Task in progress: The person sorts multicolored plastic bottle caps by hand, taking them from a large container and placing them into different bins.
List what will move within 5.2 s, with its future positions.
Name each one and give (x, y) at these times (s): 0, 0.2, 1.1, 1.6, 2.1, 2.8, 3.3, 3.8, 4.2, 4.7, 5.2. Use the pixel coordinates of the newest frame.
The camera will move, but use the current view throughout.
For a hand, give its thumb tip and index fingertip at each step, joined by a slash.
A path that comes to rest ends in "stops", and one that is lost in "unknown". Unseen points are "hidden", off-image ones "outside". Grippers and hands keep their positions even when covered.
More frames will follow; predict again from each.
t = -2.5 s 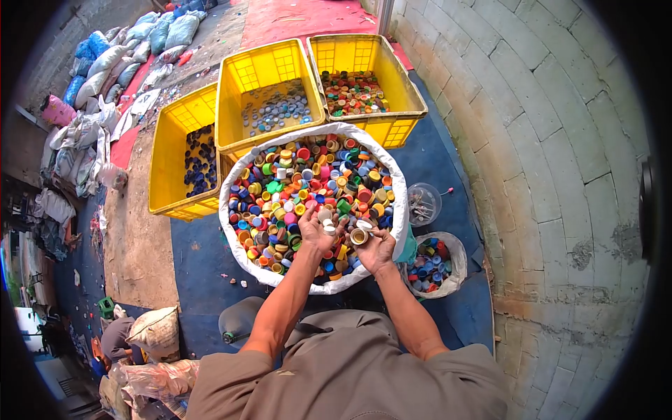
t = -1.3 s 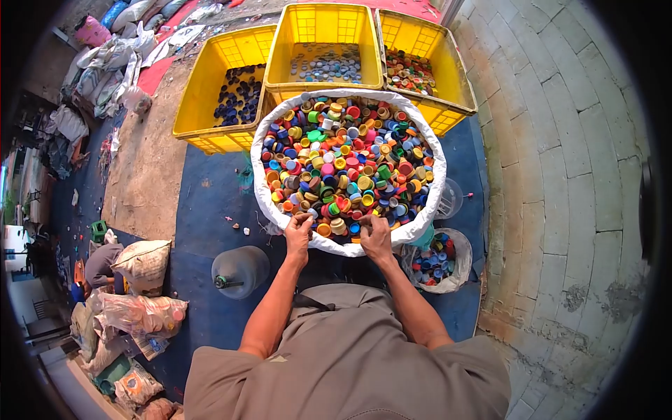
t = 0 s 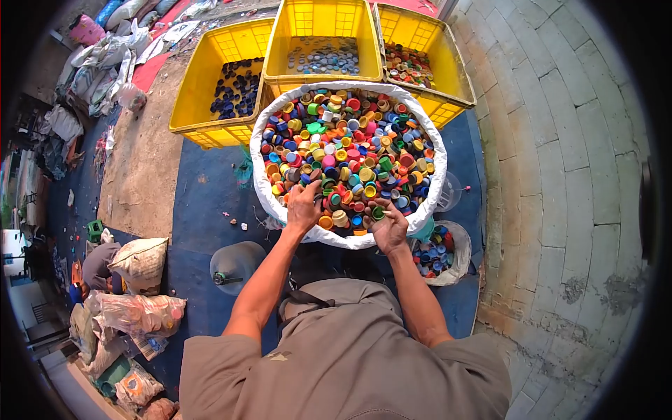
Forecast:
green bottle caps: (377, 213) (382, 227) (398, 203) (406, 192) (413, 219) (407, 220) (403, 223) (405, 223) (402, 222) (411, 216) (402, 213)
green bottle caps: hidden hidden (316, 212) hidden hidden hidden hidden hidden hidden (370, 184) (370, 193)
left hand: (319, 200)/(320, 181) (320, 197)/(325, 180) (307, 197)/(314, 197) (348, 193)/(341, 191) (383, 177)/(383, 164) (387, 175)/(384, 167) (388, 177)/(390, 168) (395, 178)/(394, 172) (392, 179)/(390, 172) (378, 174)/(381, 169) (370, 177)/(379, 180)
right hand: (386, 211)/(378, 200) (395, 225)/(385, 215) (406, 193)/(417, 179) (405, 190)/(415, 178) (421, 223)/(419, 210) (415, 224)/(413, 212) (411, 226)/(409, 213) (414, 227)/(411, 214) (411, 226)/(408, 213) (419, 218)/(411, 203) (406, 212)/(399, 201)

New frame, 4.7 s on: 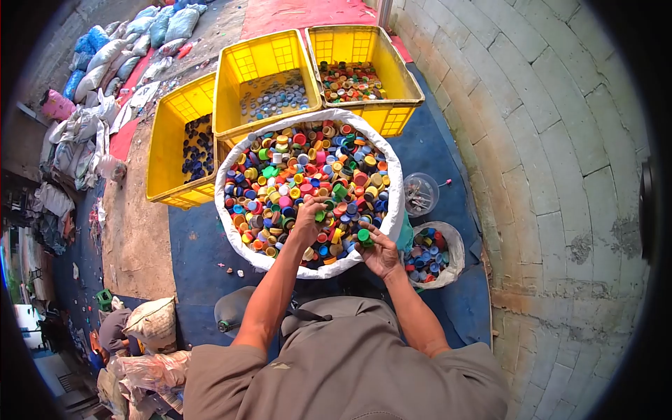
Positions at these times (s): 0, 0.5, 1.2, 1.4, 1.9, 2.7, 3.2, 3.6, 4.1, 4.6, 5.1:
bunch of light blue bottle caps: hidden hidden hidden hidden hidden (330, 221) (362, 221) (380, 235) (377, 249) hidden hidden
left hand: (324, 205)/(328, 199) (319, 209)/(330, 209) (256, 210)/(261, 208) (272, 245)/(271, 243) (277, 263)/(278, 261) (282, 260)/(284, 259) (306, 249)/(306, 246) (315, 245)/(313, 242) (339, 258)/(336, 245) (334, 259)/(329, 249) (343, 253)/(340, 240)
right hand: (373, 236)/(362, 224) (362, 233)/(355, 223) (353, 230)/(361, 214) (336, 249)/(339, 242) (306, 227)/(317, 213) (329, 221)/(337, 214) (366, 218)/(372, 213) (385, 227)/(383, 221) (372, 236)/(373, 230) (358, 242)/(353, 234) (361, 233)/(362, 223)

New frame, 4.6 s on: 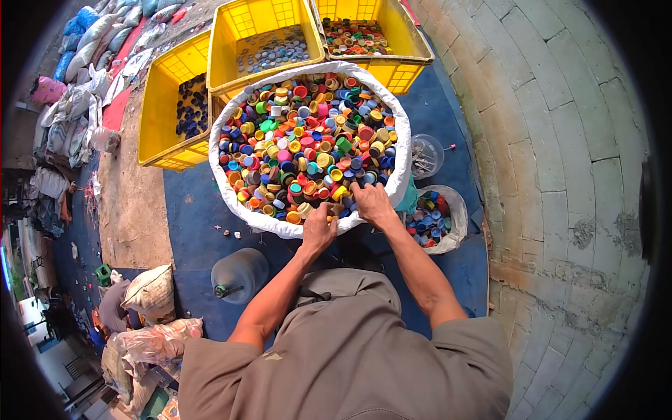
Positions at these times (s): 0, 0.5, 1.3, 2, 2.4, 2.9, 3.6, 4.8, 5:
bunch of light blue bottle caps: hidden hidden (361, 179) (384, 209) (381, 219) (371, 212) (371, 219) (376, 224) (379, 224)
bunch of light blue bottle caps: hidden hidden hidden (350, 196) (349, 196) (287, 184) hidden hidden hidden
left hand: (336, 218)/(331, 207) (346, 211)/(343, 198) (339, 204)/(330, 182) (350, 204)/(347, 178) (351, 202)/(346, 181) (272, 166)/(282, 171) (310, 143)/(302, 143) (345, 190)/(333, 188) (344, 188)/(334, 187)
right hand: (362, 200)/(357, 191) (366, 191)/(367, 180) (360, 187)/(365, 171) (400, 210)/(386, 192) (398, 220)/(381, 202) (383, 203)/(371, 198) (381, 211)/(372, 207) (384, 210)/(379, 213) (386, 208)/(381, 211)

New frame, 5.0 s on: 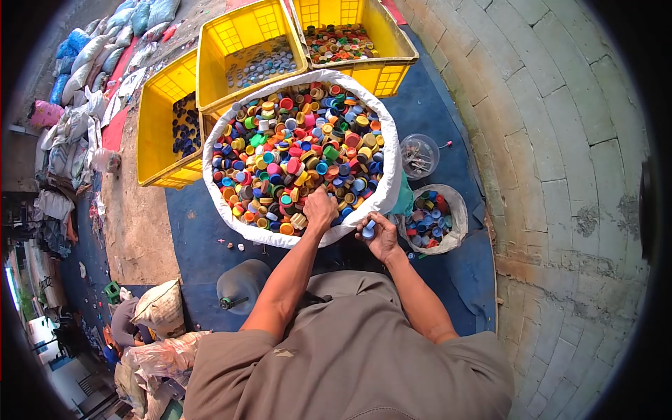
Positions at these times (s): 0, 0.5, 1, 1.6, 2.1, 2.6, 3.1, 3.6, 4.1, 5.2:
bunch of light blue bottle caps: (369, 230) (358, 206) (374, 202) (388, 195) (323, 212) (242, 59) hidden hidden hidden hidden
bunch of light blue bottle caps: hidden (318, 207) (332, 200) (315, 201) (288, 219) (205, 65) hidden hidden hidden hidden
red bottle caps: hidden hidden hidden hidden hidden hidden hidden hidden (270, 178) (255, 237)
left hand: (334, 196)/(324, 196) (323, 188)/(329, 190) (331, 180)/(345, 184) (300, 187)/(318, 182) (272, 206)/(287, 203) (177, 105)/(206, 99) (271, 224)/(261, 221) (290, 209)/(272, 195) (263, 173)/(274, 178) (244, 219)/(251, 216)
right hand: (374, 214)/(370, 217) (336, 206)/(343, 191) (360, 199)/(366, 187) (399, 189)/(390, 178) (328, 225)/(318, 201) (276, 94)/(283, 82) (324, 223)/(323, 210) (316, 226)/(314, 213) (317, 229)/(315, 216) (290, 204)/(285, 189)

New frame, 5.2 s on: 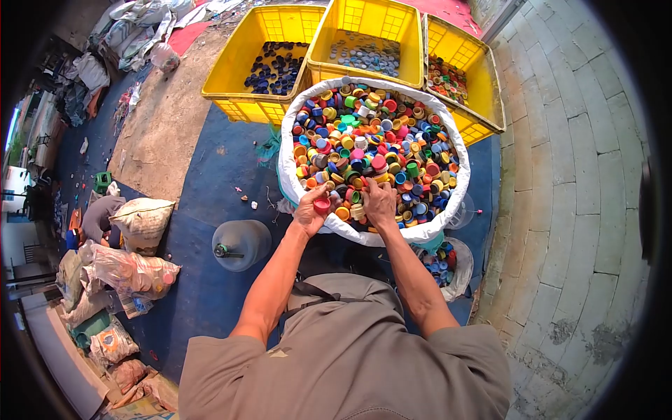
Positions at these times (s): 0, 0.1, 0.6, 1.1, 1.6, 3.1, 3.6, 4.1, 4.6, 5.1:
red bottle caps: (321, 206) (326, 209) (328, 210) (330, 212) (333, 214) (487, 86) hidden hidden hidden hidden
red bottle caps: hidden hidden (400, 229) hidden hidden (496, 104) hidden hidden hidden hidden
large yellow bottle cap: hidden hidden hidden hidden hidden hidden (388, 174) (383, 174) (385, 180) (391, 191)
left hand: (321, 185)/(328, 185) (335, 185)/(334, 187) (364, 184)/(368, 176) (369, 179)/(362, 174) (338, 194)/(340, 191) (457, 62)/(460, 85) (344, 168)/(350, 168) (335, 216)/(336, 214) (331, 209)/(332, 207) (384, 202)/(383, 181)
right hand: (365, 194)/(367, 178) (368, 190)/(372, 177) (409, 217)/(402, 218) (399, 207)/(399, 211) (379, 171)/(392, 148) (512, 141)/(500, 122) (411, 204)/(417, 197) (374, 179)/(396, 169) (378, 187)/(399, 170) (393, 201)/(397, 183)

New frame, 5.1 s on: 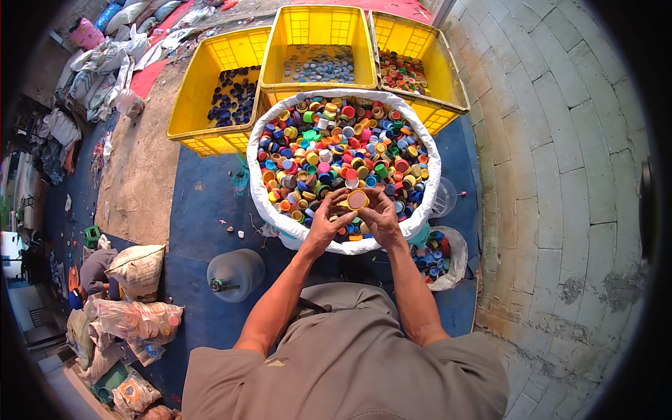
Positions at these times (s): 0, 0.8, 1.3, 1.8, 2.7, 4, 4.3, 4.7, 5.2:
large yellow bottle cap: (357, 199) (342, 200) (340, 206) (337, 201) (338, 203) (317, 212) (305, 225) (302, 237) (305, 230)
left hand: (353, 212)/(349, 191) (340, 202)/(346, 181) (341, 209)/(347, 187) (322, 185)/(347, 190) (330, 183)/(345, 195) (333, 211)/(323, 206) (295, 204)/(309, 216) (306, 223)/(307, 221) (316, 232)/(309, 227)
right hand: (362, 209)/(364, 190) (344, 215)/(353, 191) (343, 217)/(351, 196) (339, 217)/(351, 194) (340, 222)/(348, 210) (362, 212)/(371, 210) (351, 210)/(359, 194) (345, 207)/(348, 188) (336, 205)/(339, 188)

